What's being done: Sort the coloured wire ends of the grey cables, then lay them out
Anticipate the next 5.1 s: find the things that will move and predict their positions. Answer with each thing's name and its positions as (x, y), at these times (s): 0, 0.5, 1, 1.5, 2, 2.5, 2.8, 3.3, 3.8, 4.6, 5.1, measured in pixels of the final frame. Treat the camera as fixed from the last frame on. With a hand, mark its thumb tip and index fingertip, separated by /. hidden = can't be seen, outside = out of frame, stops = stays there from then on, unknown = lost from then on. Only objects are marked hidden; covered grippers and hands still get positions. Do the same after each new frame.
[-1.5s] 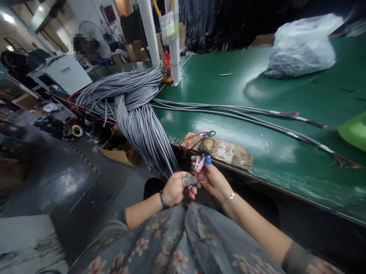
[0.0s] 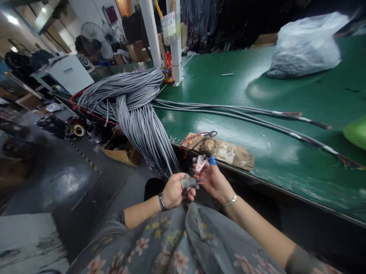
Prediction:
grey cable with coloured wire ends: (196, 183) (191, 176) (193, 178) (193, 183) (192, 180) (190, 181) stops
left hand: (198, 179)/(193, 185) (195, 176)/(192, 181) (200, 177)/(194, 183) (200, 186)/(194, 189) (197, 179)/(193, 186) (197, 184)/(192, 190) (196, 183)/(190, 189) (189, 176)/(186, 181) (193, 180)/(189, 186) (193, 180)/(188, 187) (190, 178)/(187, 186)
right hand: (208, 156)/(197, 161) (206, 157)/(195, 161) (203, 156)/(196, 160) (196, 179)/(197, 182) (197, 181)/(197, 180) (195, 175)/(193, 182) (191, 179)/(192, 181) (192, 179)/(194, 181) (190, 176)/(190, 177) (191, 177)/(194, 180) (195, 175)/(194, 179)

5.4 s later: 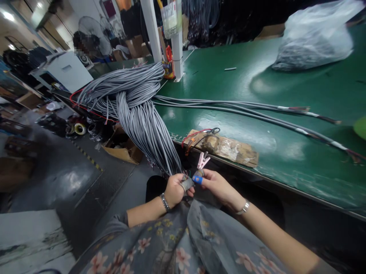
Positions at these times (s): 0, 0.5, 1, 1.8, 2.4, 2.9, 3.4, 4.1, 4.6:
grey cable with coloured wire ends: (190, 180) (190, 178) (188, 176) (197, 175) (195, 177) (195, 174) (194, 177) (195, 174) (195, 174)
left hand: (197, 179)/(191, 187) (194, 177)/(189, 184) (191, 175)/(187, 181) (201, 176)/(195, 180) (200, 176)/(195, 182) (199, 173)/(194, 178) (198, 176)/(193, 182) (200, 172)/(195, 179) (199, 172)/(195, 180)
right hand: (192, 177)/(195, 180) (192, 176)/(194, 179) (205, 165)/(201, 171) (205, 153)/(197, 158) (207, 155)/(198, 160) (206, 152)/(197, 158) (210, 153)/(197, 159) (204, 155)/(198, 160) (204, 156)/(199, 158)

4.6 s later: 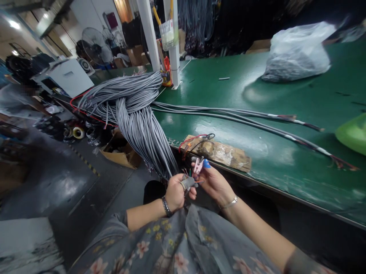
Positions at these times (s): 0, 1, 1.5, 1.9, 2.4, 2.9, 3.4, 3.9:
left hand: (196, 177)/(192, 184) (193, 177)/(190, 185) (191, 178)/(188, 187) (192, 178)/(187, 187) (196, 176)/(189, 184) (190, 179)/(185, 189) (194, 184)/(188, 191) (192, 183)/(188, 191)
right hand: (200, 161)/(196, 163) (205, 161)/(194, 164) (200, 159)/(196, 160) (200, 159)/(196, 160) (201, 159)/(195, 162) (206, 166)/(193, 170) (190, 180)/(190, 181) (198, 167)/(200, 172)

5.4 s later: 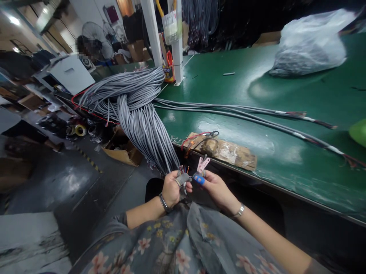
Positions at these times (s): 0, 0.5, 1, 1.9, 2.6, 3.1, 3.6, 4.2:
left hand: (190, 172)/(187, 180) (191, 175)/(188, 182) (193, 176)/(189, 183) (192, 176)/(189, 182) (191, 175)/(187, 182) (199, 175)/(194, 182) (197, 177)/(193, 184) (194, 175)/(190, 183)
right hand: (195, 177)/(196, 180) (194, 178)/(195, 177) (195, 179)/(195, 180) (198, 175)/(196, 178) (195, 179)/(198, 184) (209, 157)/(199, 163) (213, 157)/(199, 162) (206, 159)/(204, 167)

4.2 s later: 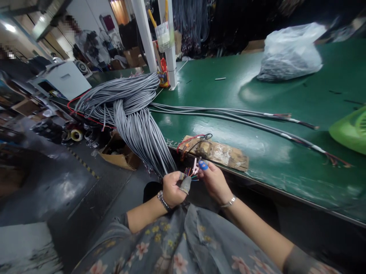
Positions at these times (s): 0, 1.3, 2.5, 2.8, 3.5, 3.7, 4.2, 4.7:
left hand: (190, 178)/(186, 186) (185, 179)/(183, 187) (183, 173)/(183, 179) (189, 175)/(187, 180) (186, 179)/(186, 186) (185, 179)/(184, 185) (188, 177)/(188, 184) (183, 178)/(180, 187)
right hand: (201, 162)/(199, 170) (200, 159)/(192, 162) (202, 160)/(192, 165) (201, 160)/(194, 163) (202, 160)/(194, 162) (202, 161)/(194, 163) (197, 160)/(196, 162) (202, 168)/(191, 170)

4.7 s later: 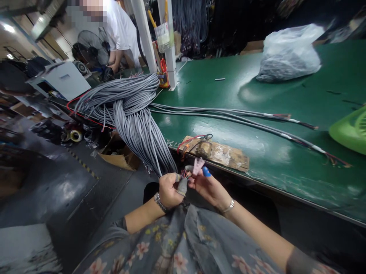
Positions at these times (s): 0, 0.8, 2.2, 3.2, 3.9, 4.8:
grey cable with coloured wire ends: (185, 177) (190, 184) (186, 174) (187, 178) (189, 185) (194, 183)
left hand: (183, 179)/(181, 187) (193, 189)/(189, 184) (184, 174)/(183, 173) (187, 178)/(182, 178) (194, 190)/(193, 183) (198, 185)/(198, 181)
right hand: (203, 168)/(191, 170) (193, 178)/(194, 182) (204, 167)/(199, 176) (193, 178)/(189, 178) (192, 179)/(191, 182) (201, 158)/(191, 163)

